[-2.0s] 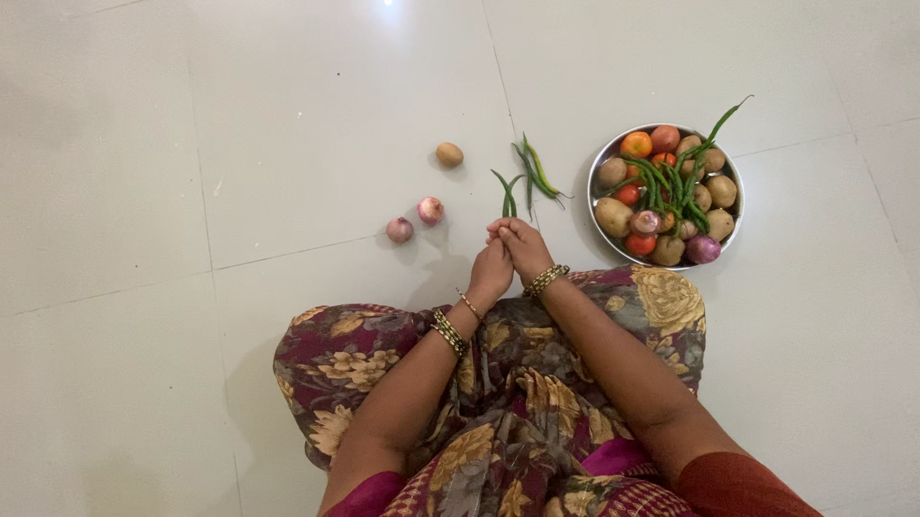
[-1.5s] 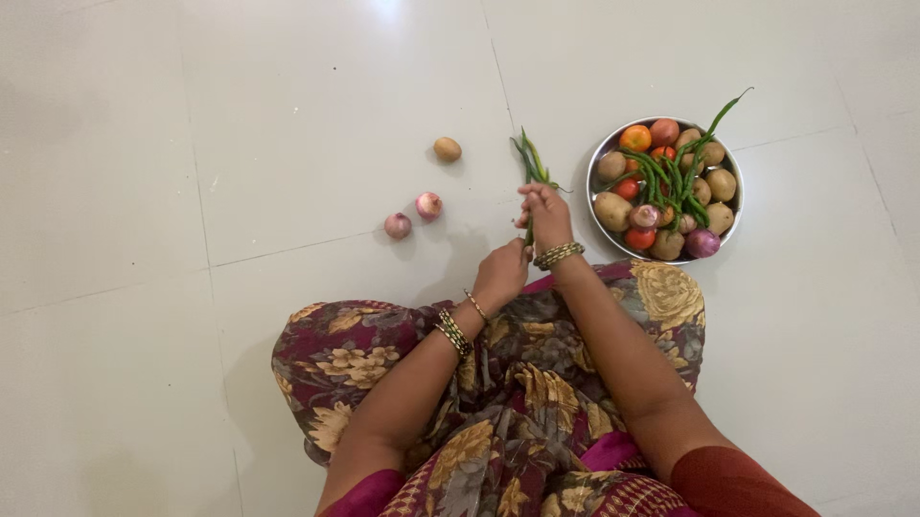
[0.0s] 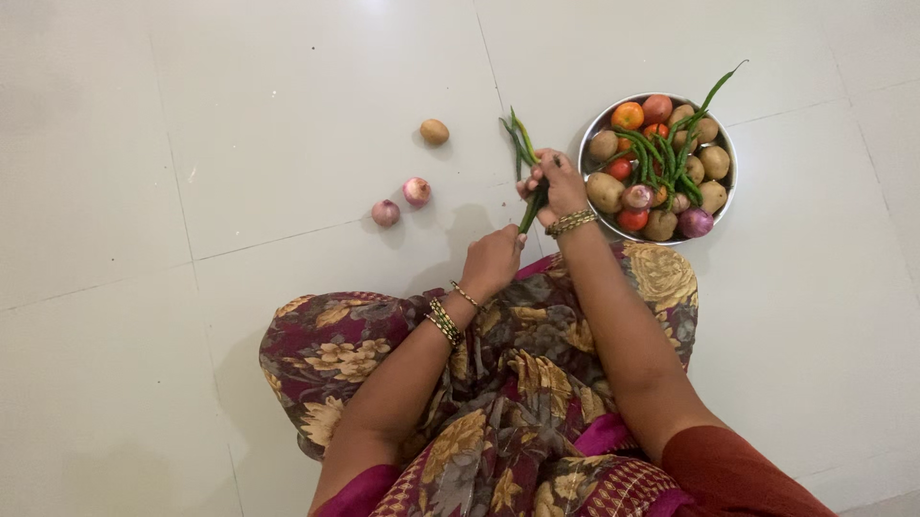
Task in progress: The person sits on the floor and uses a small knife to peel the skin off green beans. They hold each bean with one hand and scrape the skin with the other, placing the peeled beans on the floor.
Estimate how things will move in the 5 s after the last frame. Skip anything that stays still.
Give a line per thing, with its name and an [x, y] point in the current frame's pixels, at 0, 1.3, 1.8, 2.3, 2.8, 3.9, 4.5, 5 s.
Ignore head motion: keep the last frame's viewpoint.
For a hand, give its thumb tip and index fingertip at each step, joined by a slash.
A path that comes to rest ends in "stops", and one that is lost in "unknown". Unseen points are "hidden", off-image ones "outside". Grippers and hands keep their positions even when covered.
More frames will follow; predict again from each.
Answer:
curved green chili: [529, 213] [527, 206] [485, 166] [530, 212] [483, 171] [496, 180] [504, 191] [528, 205]
slender green chili: [533, 214] [536, 209] [489, 165] [534, 213] [493, 166] [507, 182] [509, 188] [538, 206]
small black scrubbing pad: [542, 188] [552, 176] [536, 185] [519, 194] [503, 203] [538, 181] [500, 201] [543, 180]
left hand: [522, 236]/[512, 244] [521, 232]/[513, 242] [489, 211]/[491, 221] [526, 233]/[518, 243] [487, 206]/[491, 223] [498, 218]/[503, 235] [504, 221]/[503, 235] [522, 237]/[513, 247]
right hand: [545, 150]/[538, 154] [567, 147]/[555, 147] [481, 194]/[472, 197] [541, 156]/[532, 154] [509, 168]/[499, 178] [570, 149]/[555, 151] [501, 188]/[491, 190] [559, 152]/[551, 150]

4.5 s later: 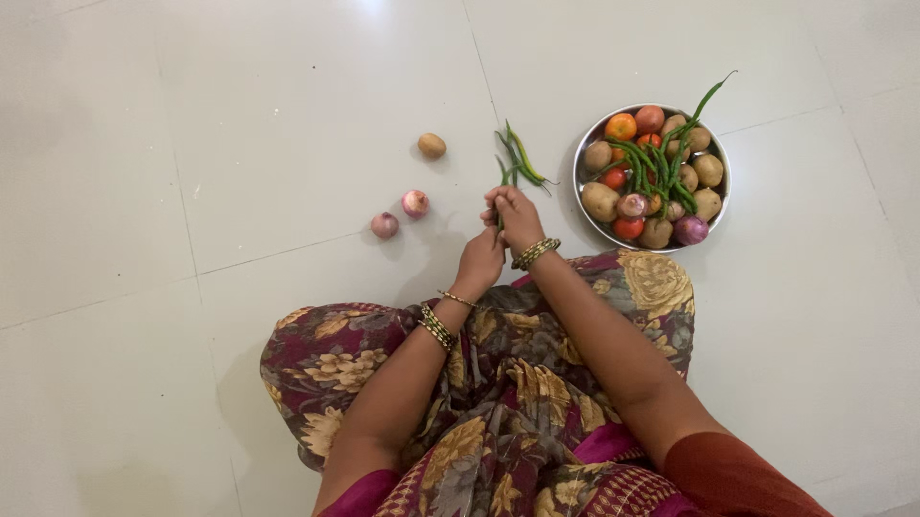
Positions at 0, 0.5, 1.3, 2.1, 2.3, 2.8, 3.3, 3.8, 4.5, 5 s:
curved green chili: [502, 201] [525, 214] [498, 195] [489, 191] [482, 183] [502, 219] [521, 213] [495, 192] [498, 183] [519, 217]
slender green chili: [506, 198] [535, 215] [505, 195] [501, 193] [489, 183] [505, 219] [528, 215] [512, 194] [502, 181] [523, 218]
small black scrubbing pad: [497, 211] [540, 189] [494, 205] [539, 183] [473, 219] [501, 203] [530, 188] [534, 180] hidden hidden
left hand: [502, 230]/[501, 244] [520, 245]/[512, 255] [498, 227]/[494, 238] [492, 227]/[495, 244] [486, 222]/[494, 236] [505, 230]/[503, 244] [517, 240]/[509, 253] [496, 227]/[498, 243] [496, 230]/[495, 241] [517, 244]/[508, 255]
right hand: [499, 198]/[489, 200] [555, 163]/[547, 160] [497, 193]/[487, 192] [546, 167]/[544, 158] [483, 211]/[476, 208] [503, 194]/[494, 195] [539, 167]/[531, 166] [550, 162]/[542, 155] [492, 202]/[483, 202] [533, 172]/[524, 171]

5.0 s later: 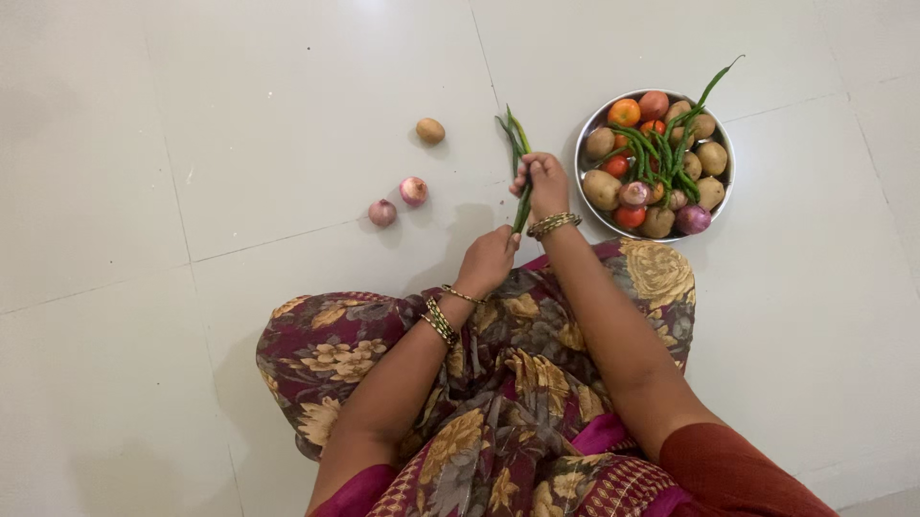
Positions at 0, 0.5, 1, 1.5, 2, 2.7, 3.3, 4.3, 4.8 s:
curved green chili: [520, 207] [492, 175] [502, 183] [512, 203] [482, 180] [511, 205] [484, 184] [517, 207] [489, 185]
slender green chili: [525, 208] [506, 175] [508, 181] [524, 209] [490, 178] [524, 210] [486, 183] [530, 212] [493, 185]
small black scrubbing pad: hidden [524, 182] [498, 197] [551, 172] [483, 210] [542, 175] hidden [547, 181] [492, 206]
left hand: [518, 234]/[509, 245] [493, 213]/[494, 230] [499, 218]/[497, 235] [507, 234]/[501, 250] [485, 216]/[487, 233] [508, 238]/[502, 252] [487, 219]/[494, 237] [509, 241]/[503, 255] [491, 227]/[492, 241]
right hand: [535, 161]/[526, 159] [545, 162]/[528, 164] [500, 185]/[490, 183] [565, 157]/[558, 161] [480, 208]/[471, 207] [549, 164]/[542, 158] [484, 206]/[473, 205] [558, 157]/[547, 154] [483, 200]/[476, 203]

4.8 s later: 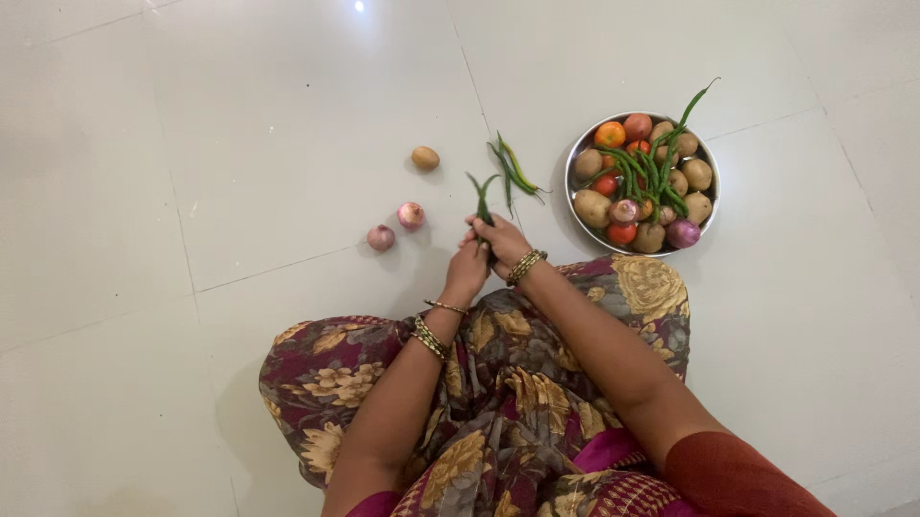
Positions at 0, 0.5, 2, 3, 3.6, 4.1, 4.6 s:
curved green chili: [482, 204] [505, 232] [511, 239] [496, 213] [517, 232] [465, 196] [469, 204]
slender green chili: [484, 204] [510, 232] [525, 243] [499, 212] [521, 232] [475, 193] [487, 201]
small black scrubbing pad: [484, 224] [507, 228] [525, 216] [498, 230] [523, 211] [490, 231] [493, 210]
left hand: [484, 244]/[486, 258] [502, 260]/[494, 272] [510, 268]/[505, 279] [499, 245]/[495, 252] [515, 262]/[505, 271] [477, 228]/[480, 234] [479, 240]/[484, 252]
right hand: [475, 218]/[469, 222] [506, 199]/[498, 201] [530, 190]/[523, 190] [493, 208]/[484, 209] [524, 184]/[515, 182] [490, 205]/[477, 206] [486, 209]/[481, 211]

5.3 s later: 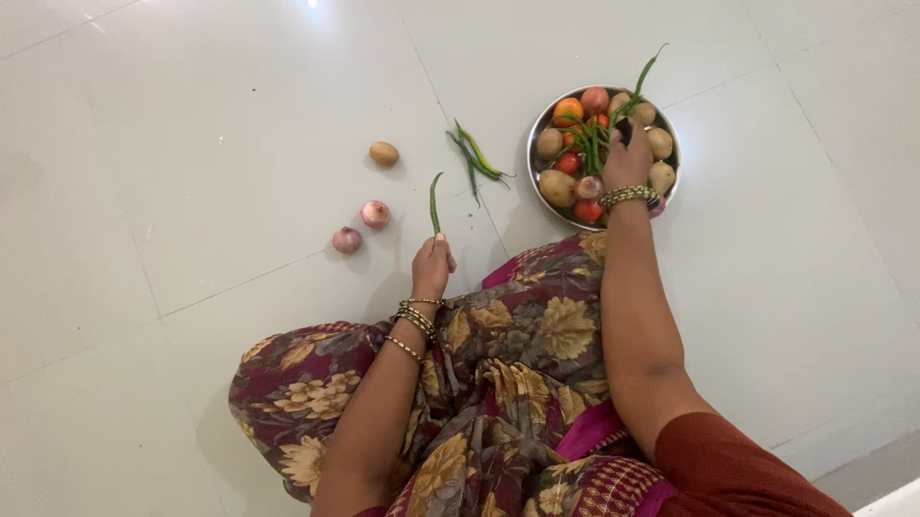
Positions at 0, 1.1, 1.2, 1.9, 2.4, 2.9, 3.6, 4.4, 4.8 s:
curved green chili: [433, 204] [478, 220] [481, 223] [446, 188] [466, 206] [478, 210] [453, 197] [461, 205] [429, 188]
small black scrubbing pad: [622, 131] [475, 191] [482, 188] [445, 212] [464, 195] [489, 175] [446, 221] [494, 178] [439, 224]
left hand: [441, 236]/[448, 257] [484, 247]/[477, 260] [483, 247]/[477, 260] [450, 226]/[458, 235] [466, 236]/[468, 252] [474, 243]/[477, 260] [457, 241]/[461, 245] [459, 238]/[466, 255] [438, 224]/[445, 236]
right hand: [616, 129]/[623, 117] [470, 196]/[463, 193] [475, 189]/[468, 187] [447, 212]/[440, 218] [464, 193]/[462, 195] [497, 163]/[485, 169] [446, 218]/[439, 220] [504, 162]/[492, 163] [438, 214]/[425, 215]

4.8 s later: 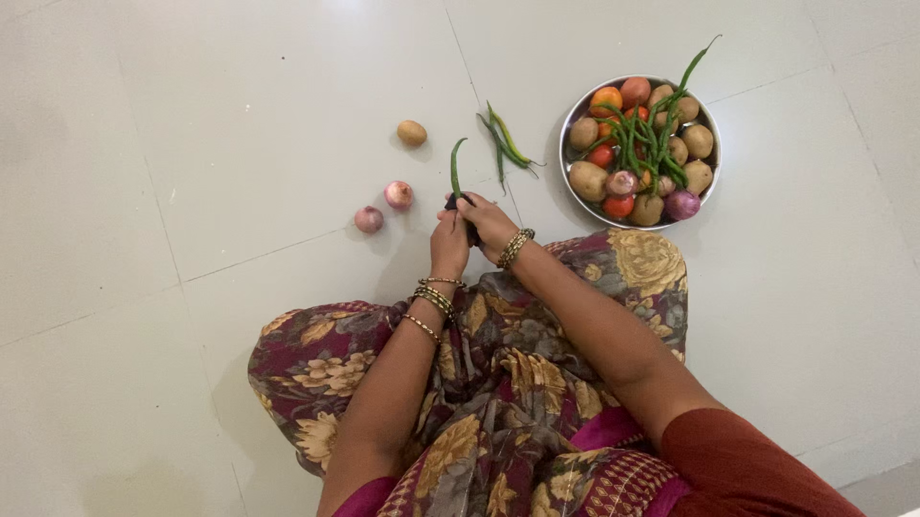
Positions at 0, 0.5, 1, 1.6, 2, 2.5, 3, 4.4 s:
curved green chili: [454, 172] [480, 188] [474, 173] [505, 132] [505, 139] stops
small black scrubbing pad: [461, 210] [479, 197] [484, 194] hidden hidden hidden [484, 206] [493, 203]
straight green chili: hidden hidden hidden hidden hidden hidden [460, 178] [498, 210]
left hand: [460, 210]/[466, 223] [483, 223]/[484, 236] [480, 219]/[489, 234] [514, 294]/[508, 295] [498, 303]/[508, 303] [495, 278]/[488, 277] [471, 225]/[470, 212] [492, 233]/[488, 233]
right hand: [461, 200]/[448, 200] [482, 183]/[470, 183] [471, 195]/[465, 191] [512, 143]/[526, 138] [618, 128]/[629, 122] [650, 141]/[656, 132] [465, 211]/[464, 194] [502, 173]/[492, 177]

